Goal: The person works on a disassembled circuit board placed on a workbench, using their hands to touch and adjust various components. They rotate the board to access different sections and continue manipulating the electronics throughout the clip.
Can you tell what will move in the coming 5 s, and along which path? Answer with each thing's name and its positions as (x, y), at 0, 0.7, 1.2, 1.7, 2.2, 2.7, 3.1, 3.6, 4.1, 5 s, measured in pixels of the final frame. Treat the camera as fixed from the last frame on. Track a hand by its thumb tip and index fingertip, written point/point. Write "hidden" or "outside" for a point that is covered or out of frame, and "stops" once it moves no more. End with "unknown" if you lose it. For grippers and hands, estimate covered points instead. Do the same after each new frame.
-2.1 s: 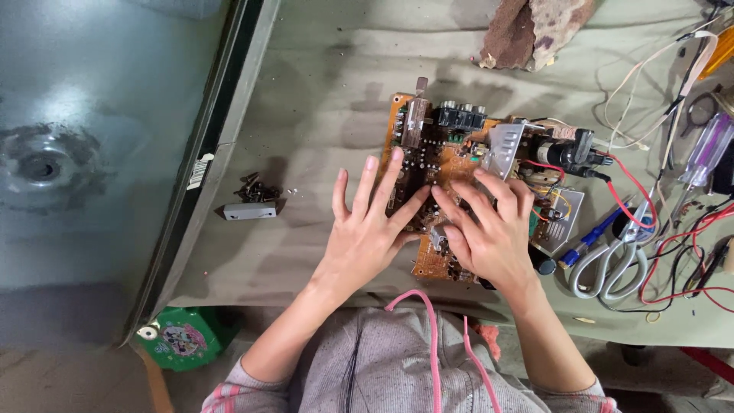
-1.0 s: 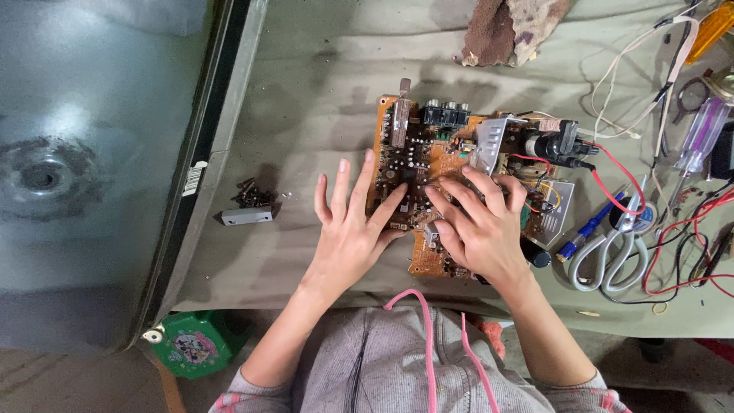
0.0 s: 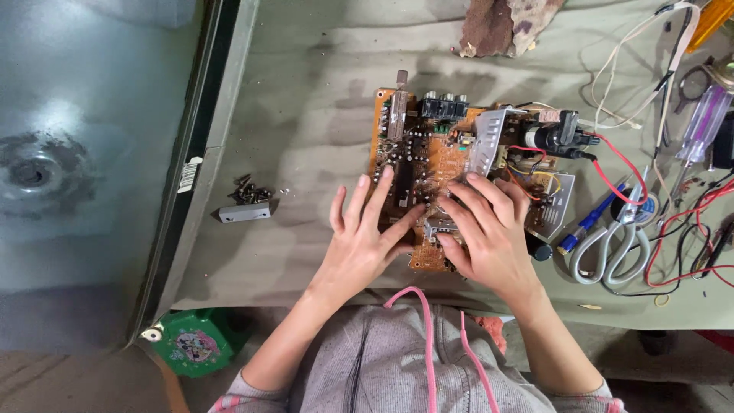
orange circuit board: (468, 182) (467, 182) (466, 182) (470, 179) (476, 181) (480, 185) (481, 186) stops
left hand: (412, 248)/(422, 210) (415, 248)/(428, 199) (409, 230)/(398, 219) (421, 222)/(414, 217) (423, 225)/(420, 221) (454, 271)/(454, 260) (458, 268)/(452, 266) (461, 274)/(459, 269) (455, 282)/(470, 274) (452, 274)/(463, 273)
right hand: (438, 235)/(437, 198) (429, 234)/(430, 195) (430, 227)/(433, 204) (471, 252)/(456, 226) (495, 252)/(496, 238) (483, 271)/(490, 269) (484, 272)/(490, 269) (480, 271)/(488, 267) (483, 273)/(490, 275) (483, 276)/(484, 280)

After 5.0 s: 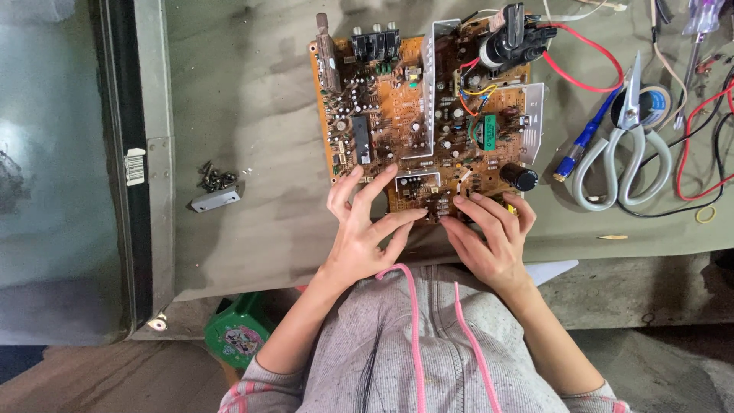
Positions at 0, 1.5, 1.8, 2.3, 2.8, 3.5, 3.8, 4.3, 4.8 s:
left hand: (412, 222)/(420, 219) (433, 223)/(439, 216) (432, 221)/(439, 217) (431, 223)/(440, 217) (431, 222)/(441, 211) (432, 221)/(441, 217) (436, 220)/(439, 218) (434, 218)/(423, 221) (439, 220)/(434, 219)
right hand: (445, 219)/(448, 223) (452, 218)/(456, 218) (454, 217)/(454, 217) (454, 217)/(456, 216) (455, 215)/(457, 210) (457, 217)/(457, 218) (455, 219)/(456, 217) (452, 216)/(456, 217) (467, 213)/(467, 209)

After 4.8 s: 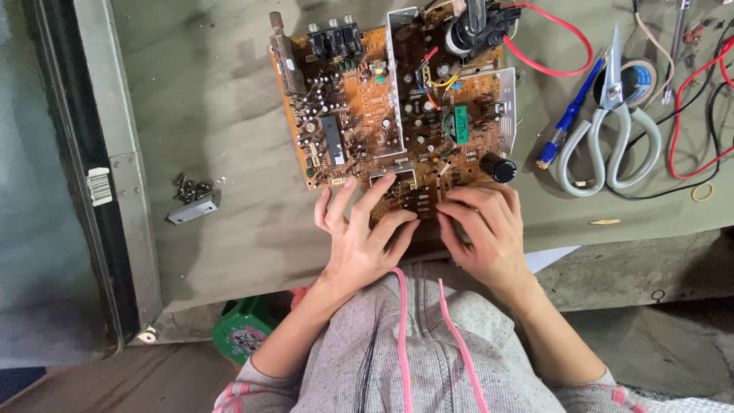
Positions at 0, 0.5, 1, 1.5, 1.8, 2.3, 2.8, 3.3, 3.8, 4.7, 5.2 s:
orange circuit board: (396, 111) (396, 111) (396, 111) (397, 111) (397, 110) (395, 110) (396, 111) (389, 123) (363, 136) (364, 130) (363, 125)
left hand: (415, 218)/(408, 218) (414, 211)/(414, 204) (415, 209)/(414, 204) (420, 213)/(417, 202) (421, 210)/(417, 200) (422, 213)/(415, 201) (421, 214)/(415, 195) (396, 219)/(391, 204) (286, 162)/(284, 163) (314, 143)/(300, 140) (317, 140)/(305, 141)
right hand: (441, 210)/(440, 206) (437, 207)/(437, 204) (436, 203)/(435, 205) (441, 206)/(434, 198) (439, 204)/(433, 198) (441, 205)/(435, 201) (441, 204)/(428, 188) (437, 210)/(427, 197) (342, 157)/(325, 161) (323, 128)/(322, 128) (326, 131)/(319, 130)

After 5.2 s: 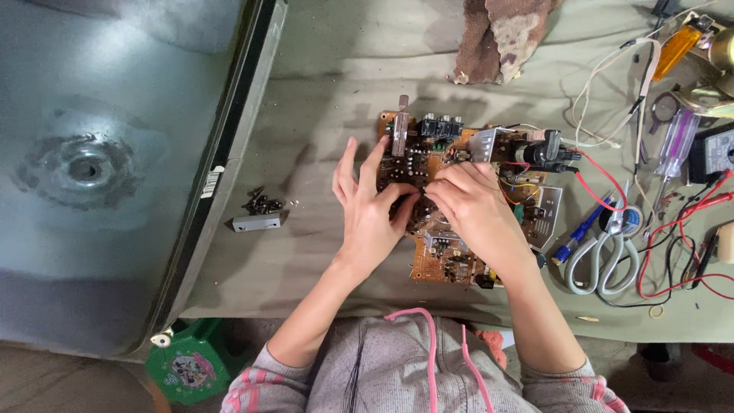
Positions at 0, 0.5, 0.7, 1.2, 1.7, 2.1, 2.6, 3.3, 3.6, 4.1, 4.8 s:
orange circuit board: (466, 197) (465, 197) (465, 197) (465, 197) (464, 196) (461, 200) (459, 200) (456, 202) (458, 202) (474, 204) (485, 206)
left hand: (415, 196)/(409, 194) (407, 198)/(414, 193) (406, 201)/(416, 193) (418, 201)/(411, 193) (421, 194)/(409, 191) (385, 181)/(393, 171) (363, 179)/(385, 170) (364, 179)/(371, 165) (374, 180)/(379, 167) (420, 192)/(422, 191) (455, 163)/(452, 165)
right hand: (433, 193)/(429, 191) (428, 192)/(429, 190) (427, 191)/(428, 190) (432, 189)/(424, 191) (431, 188)/(431, 189) (439, 177)/(432, 170) (429, 174)/(426, 174) (420, 159)/(420, 154) (444, 168)/(440, 163) (480, 195)/(479, 183) (531, 210)/(525, 196)

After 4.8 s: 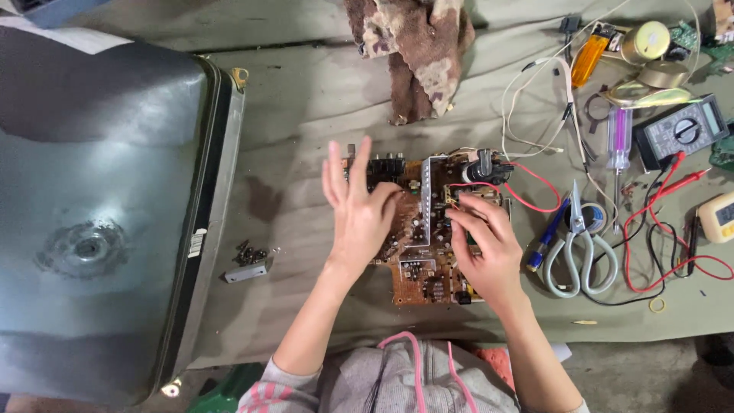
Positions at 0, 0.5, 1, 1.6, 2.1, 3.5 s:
orange circuit board: (427, 225) (418, 225) (412, 223) (411, 224) (417, 227) (444, 221)
left hand: (397, 192)/(394, 194) (365, 189)/(370, 180) (355, 191)/(371, 185) (351, 195)/(371, 184) (388, 252)/(397, 240) (499, 233)/(494, 242)
right hand: (460, 223)/(449, 211) (396, 193)/(397, 178) (411, 200)/(392, 184) (405, 195)/(388, 181) (497, 232)/(482, 222) (500, 260)/(513, 240)

